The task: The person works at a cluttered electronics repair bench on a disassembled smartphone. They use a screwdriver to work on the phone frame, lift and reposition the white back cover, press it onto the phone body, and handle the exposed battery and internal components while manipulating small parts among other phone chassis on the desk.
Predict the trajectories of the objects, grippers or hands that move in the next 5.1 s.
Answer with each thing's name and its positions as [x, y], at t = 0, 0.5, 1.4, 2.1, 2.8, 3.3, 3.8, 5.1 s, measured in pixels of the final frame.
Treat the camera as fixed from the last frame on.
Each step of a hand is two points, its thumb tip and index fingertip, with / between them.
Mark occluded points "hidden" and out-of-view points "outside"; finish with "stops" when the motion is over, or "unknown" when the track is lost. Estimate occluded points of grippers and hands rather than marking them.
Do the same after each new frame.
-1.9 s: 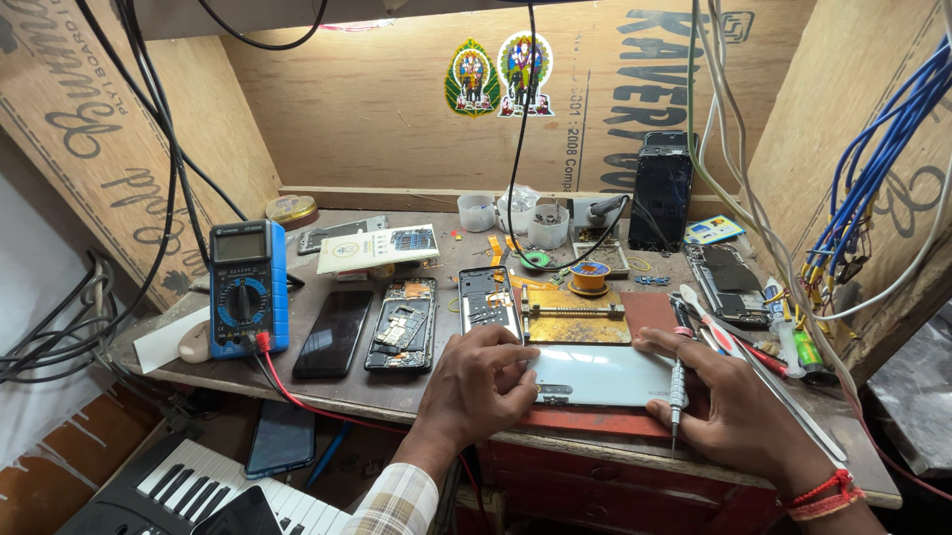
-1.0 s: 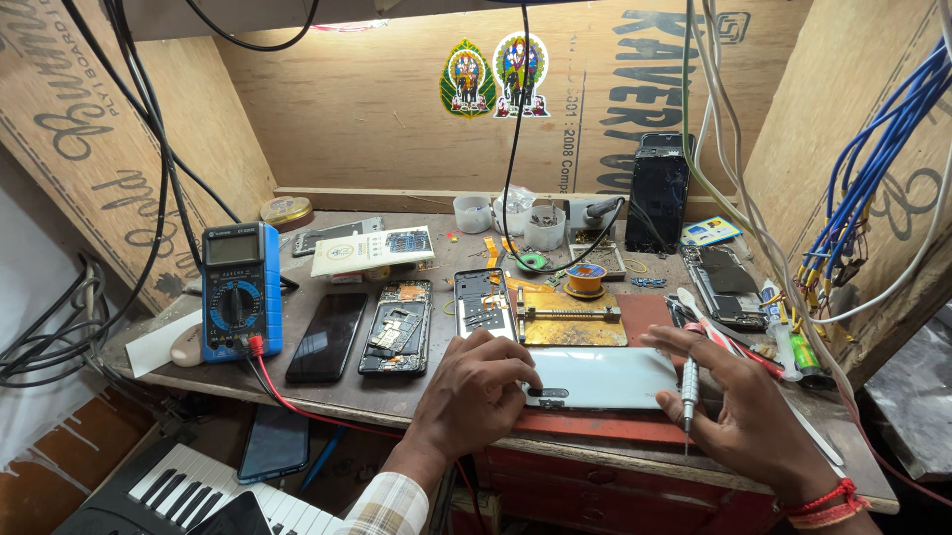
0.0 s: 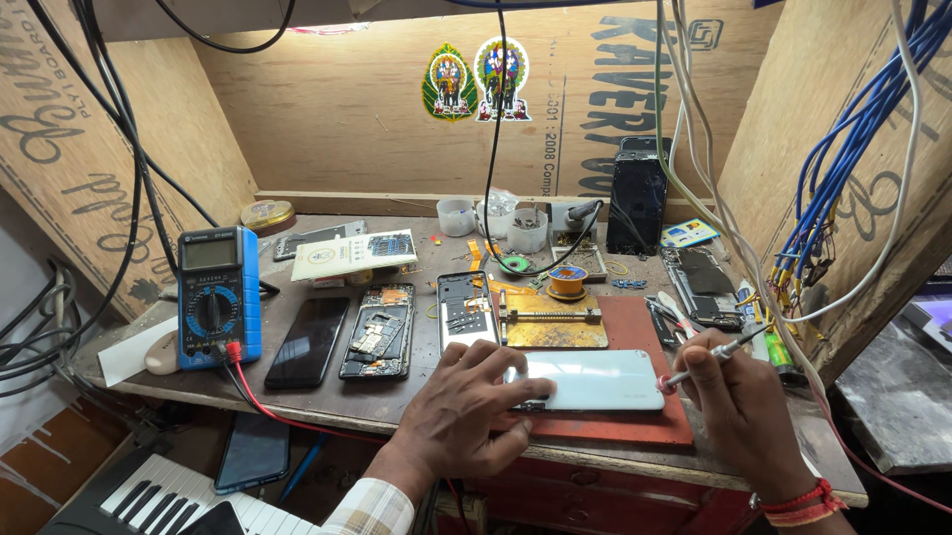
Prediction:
silver precision screwdriver with red cap: [717, 355] [687, 366] [606, 365] [581, 358] [580, 337] [634, 343] [674, 353] [685, 324]
white phone back cover: [586, 380] [583, 381] [570, 379] [554, 381] [563, 382] [591, 383] [587, 380] [584, 347]
left hand: [519, 431]/[542, 393] [520, 442]/[555, 391] [499, 405]/[500, 305] [505, 408]/[513, 392] [510, 405]/[507, 395] [515, 408]/[531, 387] [530, 422]/[529, 387] [519, 379]/[495, 300]
right hand: [693, 348]/[682, 377] [663, 360]/[669, 384] [583, 379]/[575, 371] [567, 394]/[553, 364] [566, 401]/[563, 349] [610, 392]/[616, 350] [664, 415]/[644, 359] [652, 388]/[636, 321]

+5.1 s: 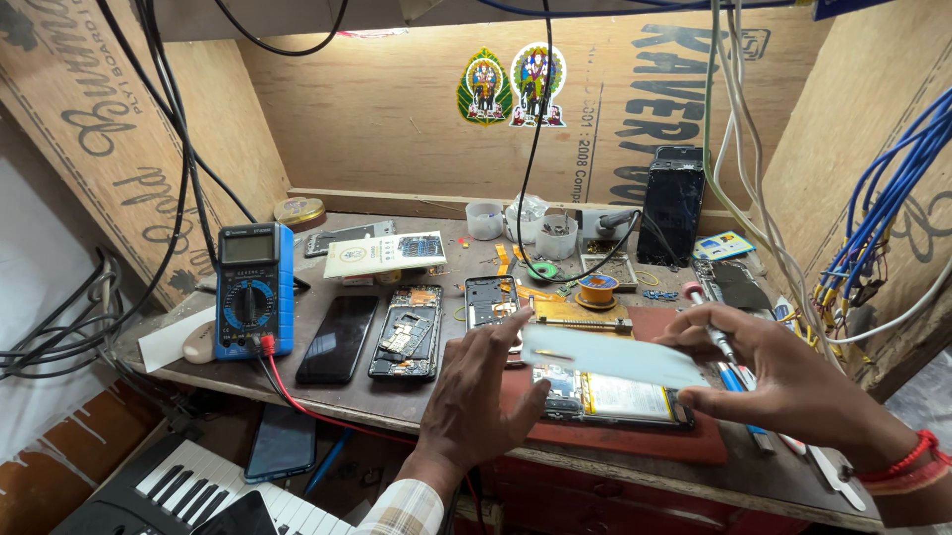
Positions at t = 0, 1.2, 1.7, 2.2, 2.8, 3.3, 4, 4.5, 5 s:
silver precision screwdriver with red cap: [718, 339] [676, 363] [686, 392] [681, 378] [681, 370] [663, 356] [692, 326] [685, 329] [683, 333]
white phone back cover: [611, 357] [583, 336] [589, 370] [594, 383] [600, 390] [598, 384] [607, 354] stops
left hand: [545, 386]/[524, 306] [529, 384]/[545, 336] [512, 390]/[551, 364] [510, 399]/[556, 376] [553, 438]/[555, 368] [545, 417]/[534, 338] [532, 361]/[538, 337] [536, 363]/[545, 337] [539, 362]/[539, 357]
right hand: [681, 403]/[666, 333] [658, 378]/[643, 358] [677, 416]/[660, 387] [660, 416]/[637, 359] [646, 432]/[646, 372] [637, 413]/[629, 358] [678, 373]/[663, 342] [676, 376]/[655, 345] [679, 378]/[656, 351]

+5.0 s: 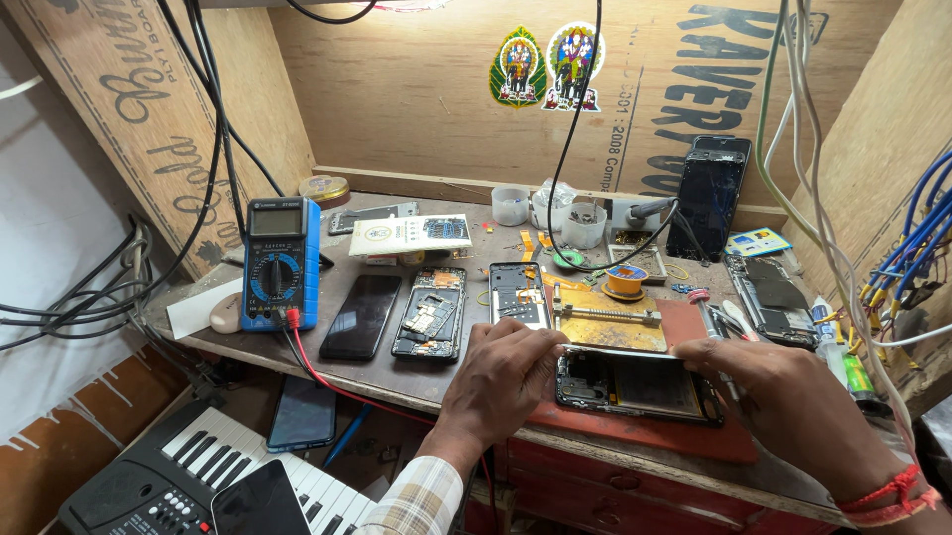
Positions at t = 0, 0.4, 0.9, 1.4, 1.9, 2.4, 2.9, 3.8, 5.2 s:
silver precision screwdriver with red cap: [711, 330] [711, 335] [710, 356] [714, 365] [709, 359] [709, 363] [718, 369] [732, 352] [750, 336]
white phone back cover: [628, 352] [628, 356] [631, 370] [638, 385] [638, 383] [638, 384] [636, 385] [632, 383] [625, 371]
phone body with exposed battery: [637, 386] [637, 386] [637, 386] hidden hidden hidden hidden hidden [636, 348]
left hand: [562, 351]/[561, 346] [558, 352]/[559, 349] [556, 393]/[556, 369] [570, 419]/[560, 371] [568, 400]/[559, 373] [569, 399]/[561, 370] [584, 408]/[568, 366] [581, 415]/[567, 361] [563, 385]/[553, 316]
right hand: [705, 375]/[682, 347] [700, 381]/[678, 351] [696, 396]/[675, 368] [681, 428]/[675, 370] [666, 417]/[665, 351] [661, 413]/[663, 347] [670, 413]/[679, 355] [690, 408]/[692, 343] [691, 377]/[699, 324]

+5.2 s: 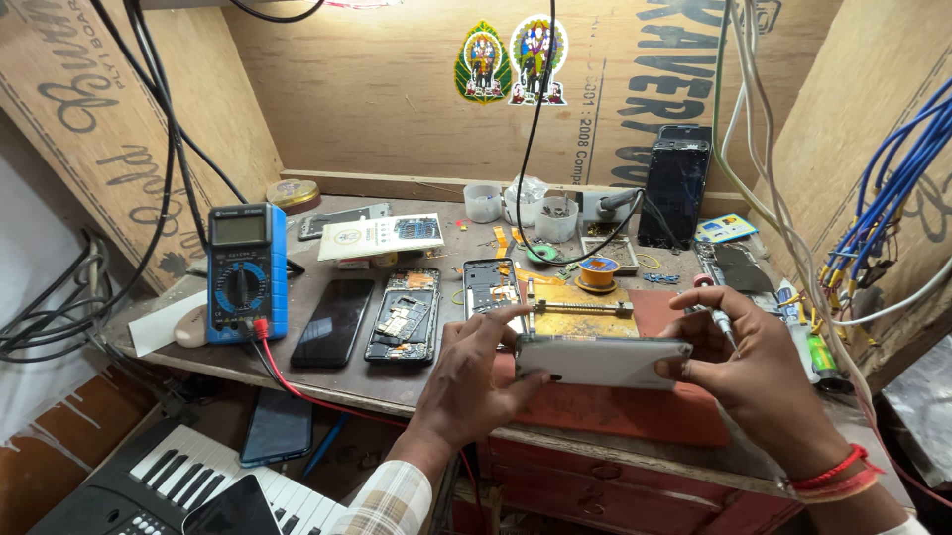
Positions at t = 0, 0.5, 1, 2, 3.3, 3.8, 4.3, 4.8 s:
silver precision screwdriver with red cap: [721, 321] [719, 336] [718, 345] [712, 338] [710, 338] [708, 342] [708, 343] [658, 361]
white phone back cover: [602, 363] [598, 362] [599, 363] [597, 359] [604, 381] stops
left hand: [542, 380]/[528, 312] [544, 371]/[523, 351] [543, 372]/[523, 352] [544, 369]/[523, 345] [550, 372]/[527, 347] [553, 384]/[530, 363] [570, 426]/[533, 361] [568, 416]/[528, 364]
right hand: [666, 364]/[672, 311] [657, 369]/[670, 320] [666, 360]/[674, 338] [658, 364]/[667, 328] [665, 356]/[675, 338] [664, 357]/[674, 341] [661, 356]/[678, 341] [616, 420]/[623, 344]

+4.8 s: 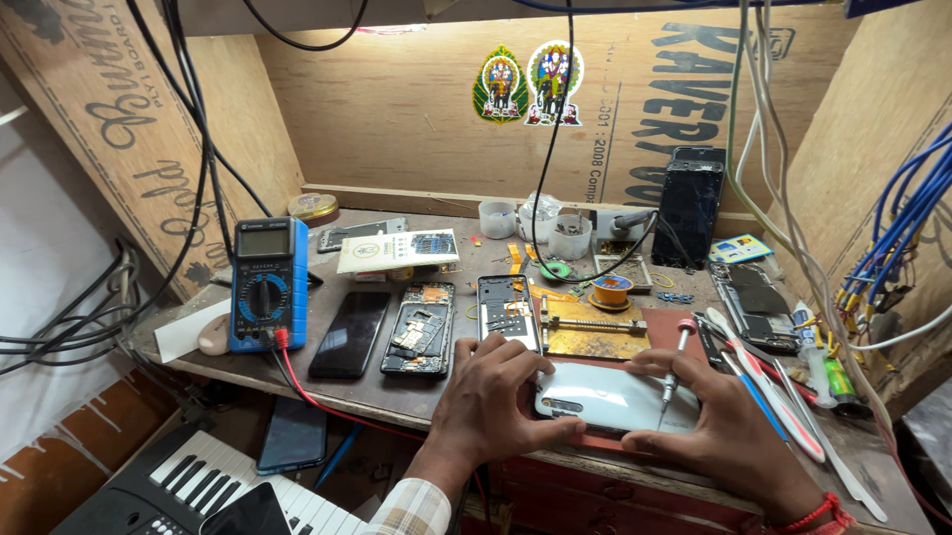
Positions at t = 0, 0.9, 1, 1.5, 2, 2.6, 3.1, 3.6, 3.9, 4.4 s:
silver precision screwdriver with red cap: [671, 380] [666, 378] [667, 376] [669, 373] [671, 373] [670, 372] [695, 362] [764, 345] [756, 359] [750, 373]
white phone back cover: [617, 397] [615, 399] [616, 397] [618, 394] [618, 394] [619, 394] [633, 372] [704, 325] [677, 322] [665, 332]
left hand: [580, 434]/[540, 380] [541, 368]/[538, 362] [530, 361]/[534, 354] [525, 358]/[534, 363] [549, 382]/[539, 389] [535, 358]/[539, 359] [523, 348]/[535, 342] [544, 365]/[537, 358] [599, 415]/[587, 406] [652, 377]/[657, 383]
right hand: [628, 439]/[636, 363] [623, 438]/[632, 349] [628, 438]/[633, 348] [624, 434]/[634, 346] [623, 426]/[634, 350] [628, 435]/[636, 343] [646, 404]/[656, 335] [727, 349]/[737, 310] [692, 385]/[731, 321] [655, 415]/[726, 337]

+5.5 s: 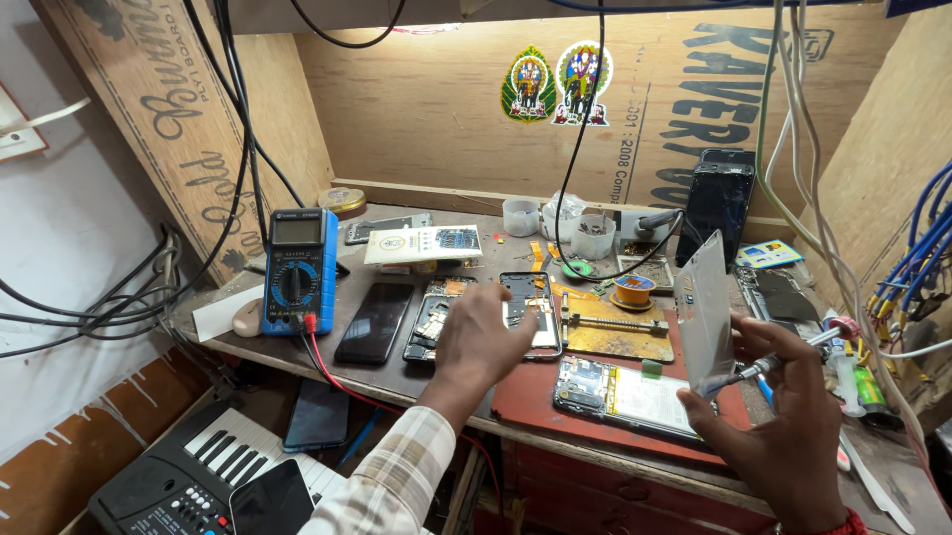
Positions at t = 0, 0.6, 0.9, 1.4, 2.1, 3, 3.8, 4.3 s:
black phone midframe with silver rim: [530, 314] [526, 311] [525, 310] [524, 314] [526, 320] [514, 300] [531, 302] [514, 297]
left hand: [533, 315]/[505, 303] [552, 324]/[497, 300] [558, 313]/[500, 302] [537, 321]/[501, 292] [551, 345]/[507, 309] [521, 337]/[510, 295] [546, 335]/[534, 313] [495, 293]/[517, 288]

